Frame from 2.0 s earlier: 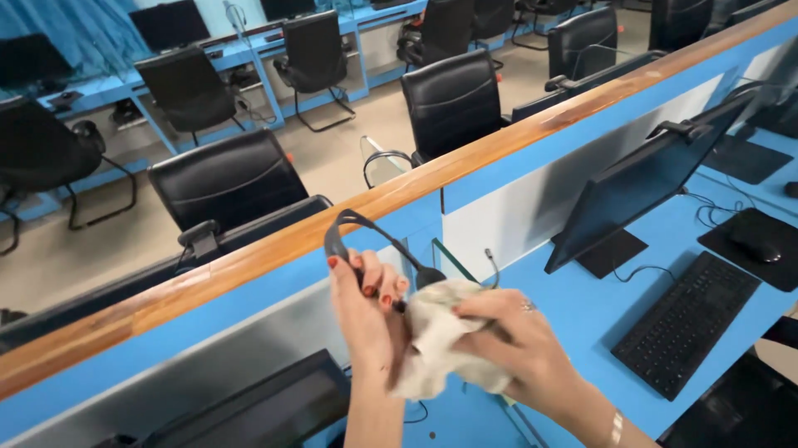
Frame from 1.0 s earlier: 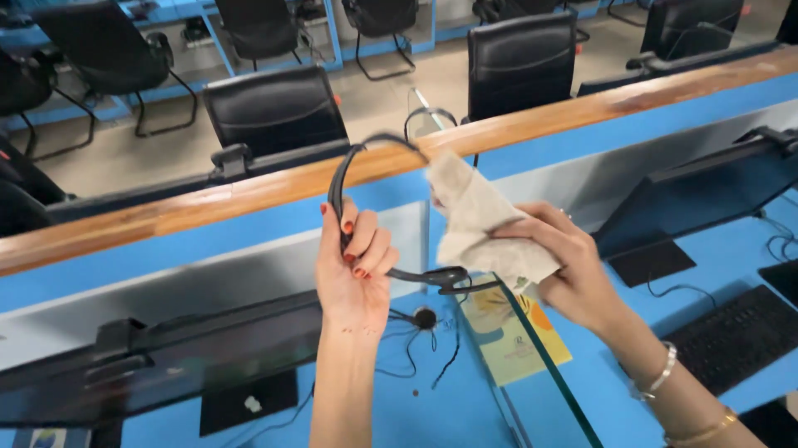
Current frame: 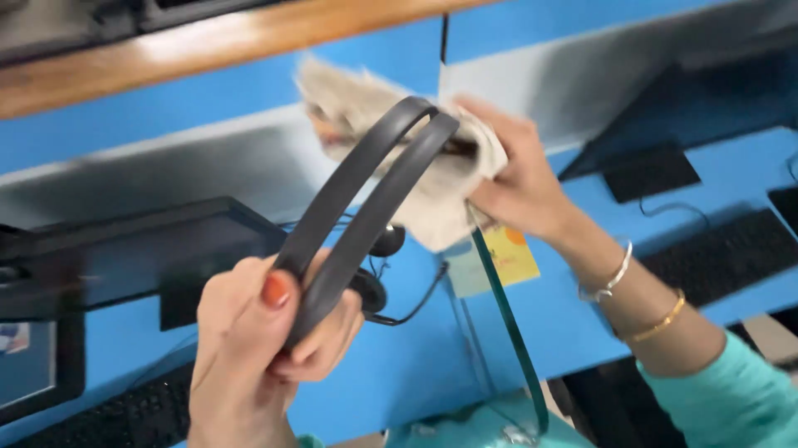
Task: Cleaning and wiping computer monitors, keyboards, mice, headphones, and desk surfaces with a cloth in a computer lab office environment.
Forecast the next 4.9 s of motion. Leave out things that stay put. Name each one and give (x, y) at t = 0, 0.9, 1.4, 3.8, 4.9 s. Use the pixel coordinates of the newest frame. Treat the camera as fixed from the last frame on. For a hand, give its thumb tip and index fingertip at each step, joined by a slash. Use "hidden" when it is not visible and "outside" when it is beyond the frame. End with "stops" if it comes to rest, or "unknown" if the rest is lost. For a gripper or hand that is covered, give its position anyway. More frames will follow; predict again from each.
black headset with microphone: (368, 218) (289, 299) (307, 298) hidden (291, 289)
off-white cleaning cloth: (418, 162) (455, 284) (398, 135) (447, 284) (460, 283)
left hand: (277, 280)/(297, 351) (290, 303)/(294, 306) (352, 318)/(346, 319) (407, 344)/(402, 295) (452, 276)/(466, 259)
right hand: (448, 178)/(434, 122) (464, 340)/(464, 315) (418, 185)/(401, 150) (458, 338)/(451, 321) (487, 294)/(486, 245)

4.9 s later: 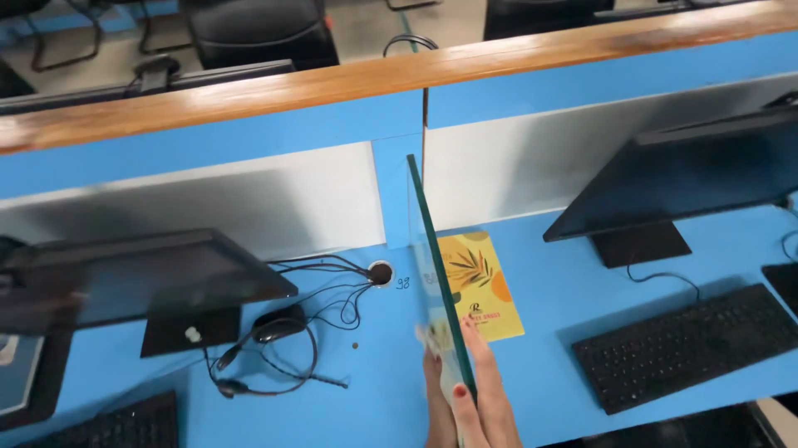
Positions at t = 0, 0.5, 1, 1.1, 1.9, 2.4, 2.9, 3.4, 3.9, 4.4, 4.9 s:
off-white cleaning cloth: (443, 361) (458, 383) (483, 418) (487, 424) (440, 196) (453, 239) (436, 214) (422, 194) (421, 248) (418, 301) (430, 309)
right hand: (457, 384)/(463, 328) (533, 364)/(506, 306) (557, 395)/(524, 342) (572, 426)/(534, 363) (547, 303)/(531, 271) (441, 246)/(424, 217) unknown

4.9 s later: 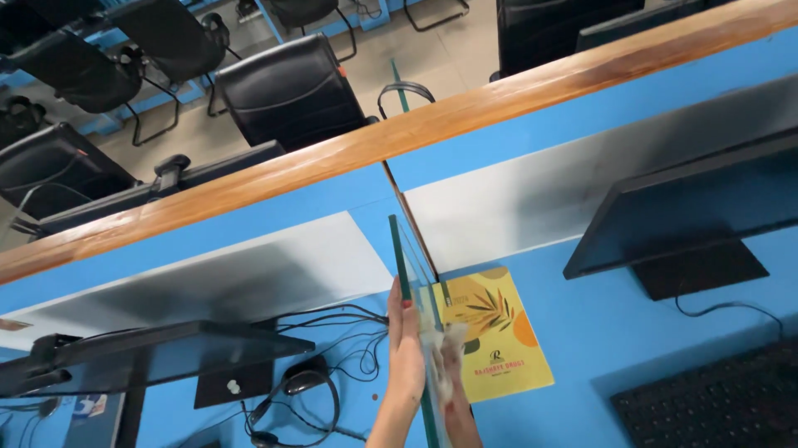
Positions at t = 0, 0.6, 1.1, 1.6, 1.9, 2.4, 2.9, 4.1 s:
off-white cleaning cloth: (445, 355) (445, 356) (467, 340) (462, 384) (442, 313) (410, 301) (464, 430) hidden
yellow book with leaf design: (489, 336) (489, 336) (516, 314) (512, 320) stops
left hand: (405, 300)/(402, 277) (413, 304)/(407, 279) (413, 304)/(408, 283) (414, 302)/(409, 283) (413, 309)/(409, 286) (412, 303)/(405, 280) (417, 376)/(407, 334) (415, 364)/(408, 334)
right hand: (449, 379)/(447, 353) (444, 382)/(444, 350) (466, 361)/(458, 332) (479, 429)/(470, 404) (446, 303)/(428, 304) (426, 323)/(412, 287) outside/(455, 432) unknown

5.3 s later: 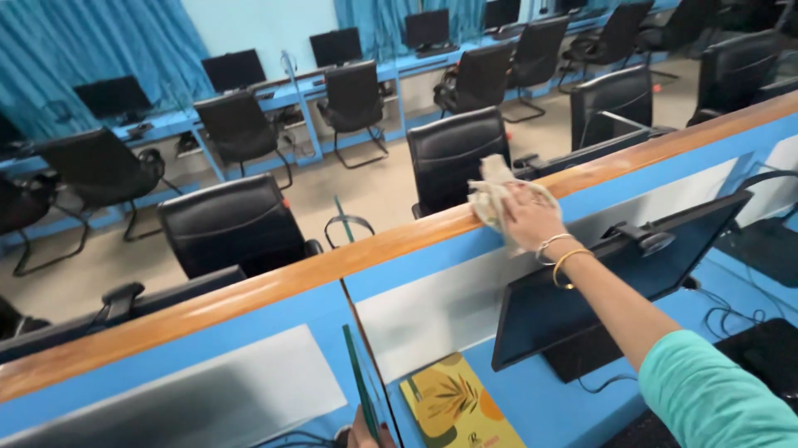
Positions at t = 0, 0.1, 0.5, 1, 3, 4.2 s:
off-white cleaning cloth: (501, 202) (519, 200) (399, 229) (548, 167) (638, 256) outside
right hand: (499, 216)/(495, 192) (509, 211)/(508, 192) (397, 257)/(384, 226) (546, 187)/(539, 166) unknown

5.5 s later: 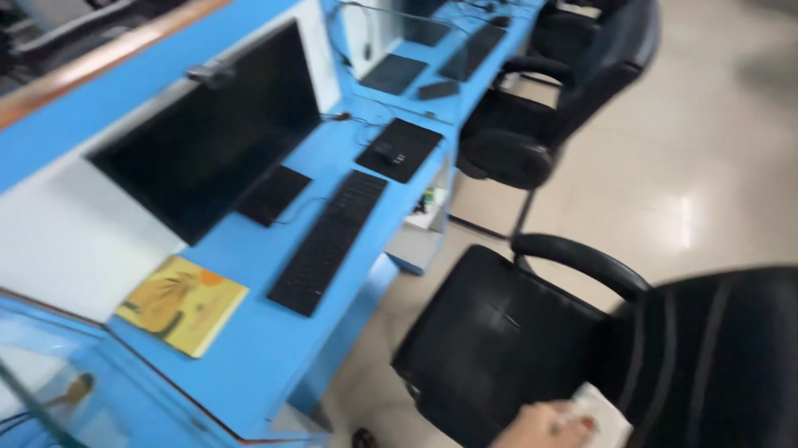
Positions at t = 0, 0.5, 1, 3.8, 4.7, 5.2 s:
off-white cleaning cloth: (596, 417) (265, 272) (184, 212) (173, 167) (54, 124) (212, 26)
left hand: (584, 427)/(582, 415) (254, 250)/(268, 250) (194, 235)/(173, 220) (170, 179)/(159, 168) outside outside

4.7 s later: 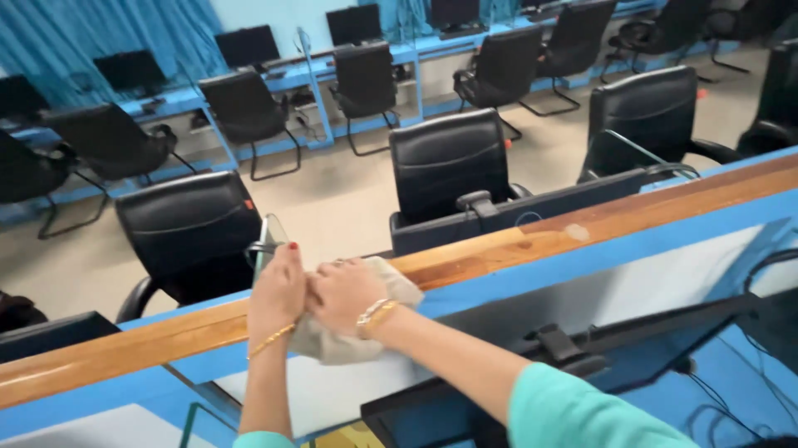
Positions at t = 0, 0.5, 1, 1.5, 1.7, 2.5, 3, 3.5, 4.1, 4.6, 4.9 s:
off-white cleaning cloth: (355, 314) (582, 259) (553, 264) (652, 234) (740, 204) (744, 223) (677, 355) (619, 345) (634, 346) (570, 364) (681, 351)
left hand: (293, 247)/(295, 250) (299, 254)/(299, 270) (458, 218)/(446, 228) (489, 222)/(468, 244) (493, 222)/(471, 246) (486, 213)/(476, 225) (436, 363)/(426, 359) (422, 365)/(415, 377) (422, 362)/(414, 370) stops
right hand: (317, 294)/(319, 282) (578, 240)/(567, 224) (540, 243)/(544, 241) (639, 213)/(633, 210) (736, 186)/(732, 185) (731, 221)/(730, 189) (679, 309)/(657, 281) (632, 329)/(620, 306) (654, 335)/(630, 308) (586, 385)/(556, 357) (688, 359)/(663, 338)

